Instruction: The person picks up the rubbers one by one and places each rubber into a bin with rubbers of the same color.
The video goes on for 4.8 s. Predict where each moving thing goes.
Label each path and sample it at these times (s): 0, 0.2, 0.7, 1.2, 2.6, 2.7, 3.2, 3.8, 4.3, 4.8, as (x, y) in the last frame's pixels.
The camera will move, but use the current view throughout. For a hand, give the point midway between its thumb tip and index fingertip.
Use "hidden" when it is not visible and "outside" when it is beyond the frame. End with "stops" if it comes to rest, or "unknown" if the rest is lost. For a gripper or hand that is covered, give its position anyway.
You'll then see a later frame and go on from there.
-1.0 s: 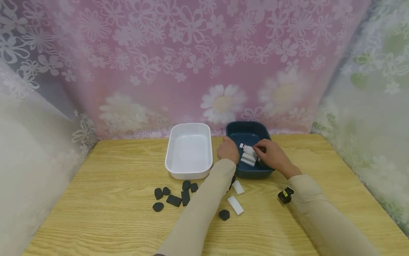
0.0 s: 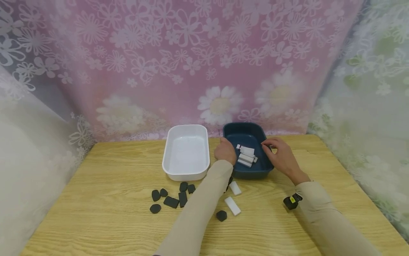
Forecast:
long white rubber: (233, 206) (233, 206) (233, 206) (233, 206) (233, 206) (234, 206) (232, 205) (237, 155) hidden hidden
left hand: (231, 146) (231, 146) (231, 145) (230, 144) (239, 206) (239, 206) (239, 203) (244, 159) (248, 159) (250, 161)

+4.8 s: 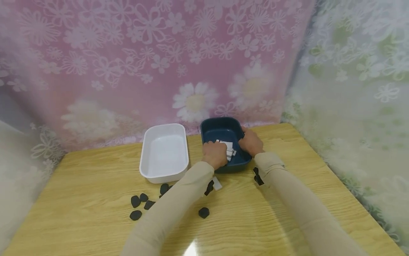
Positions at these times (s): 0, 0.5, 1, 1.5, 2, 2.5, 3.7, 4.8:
short white rubber: (217, 183) (217, 183) (217, 183) (218, 186) (219, 188) (219, 187) hidden (213, 152)
left hand: (228, 156) (230, 154) (233, 170) (225, 186) (223, 188) (224, 186) (222, 143) (212, 132)
right hand: (246, 133) (247, 133) (247, 132) (247, 133) (247, 133) (247, 133) (247, 134) (246, 124)

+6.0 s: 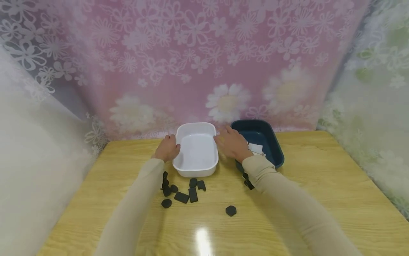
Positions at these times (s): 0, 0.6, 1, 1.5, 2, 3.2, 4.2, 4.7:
black hexagonal rubber: (231, 210) (231, 210) (231, 210) (231, 210) (232, 211) (205, 150) (198, 150) (199, 155)
right hand: (221, 132) (216, 136) (222, 138) (228, 160) (232, 209) (208, 150) (202, 153) (203, 154)

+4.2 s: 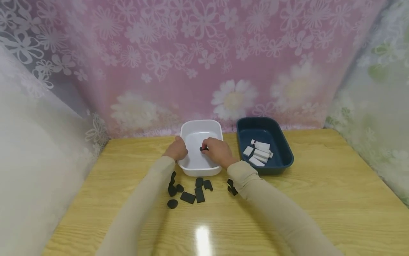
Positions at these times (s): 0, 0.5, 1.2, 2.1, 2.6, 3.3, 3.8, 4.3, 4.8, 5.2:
small black notched rubber: (208, 185) (208, 185) (208, 185) (208, 185) (210, 187) (212, 166) (206, 146) stops
right hand: (207, 152) (208, 153) (209, 150) (210, 186) (213, 187) (215, 167) (210, 147) stops

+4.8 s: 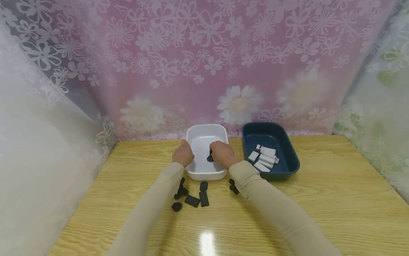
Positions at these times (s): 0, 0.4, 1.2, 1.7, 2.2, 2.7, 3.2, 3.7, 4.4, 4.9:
black rectangular rubber: (204, 198) (204, 198) (204, 198) (204, 198) (204, 198) (206, 201) (207, 193) (208, 155) (201, 157) (202, 160)
right hand: (216, 154) (215, 154) (217, 155) (214, 176) (208, 200) (210, 200) (211, 193) (213, 157) (205, 158) (206, 161)

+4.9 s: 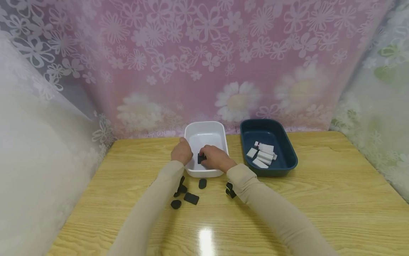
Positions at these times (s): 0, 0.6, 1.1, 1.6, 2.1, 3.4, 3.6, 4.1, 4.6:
black oval rubber: (203, 183) (203, 183) (203, 183) (203, 190) (209, 185) (208, 156) (207, 157) (207, 158) (209, 164)
right hand: (205, 159) (206, 154) (208, 189) (208, 192) (211, 186) (210, 157) (211, 160) (211, 161) (228, 135)

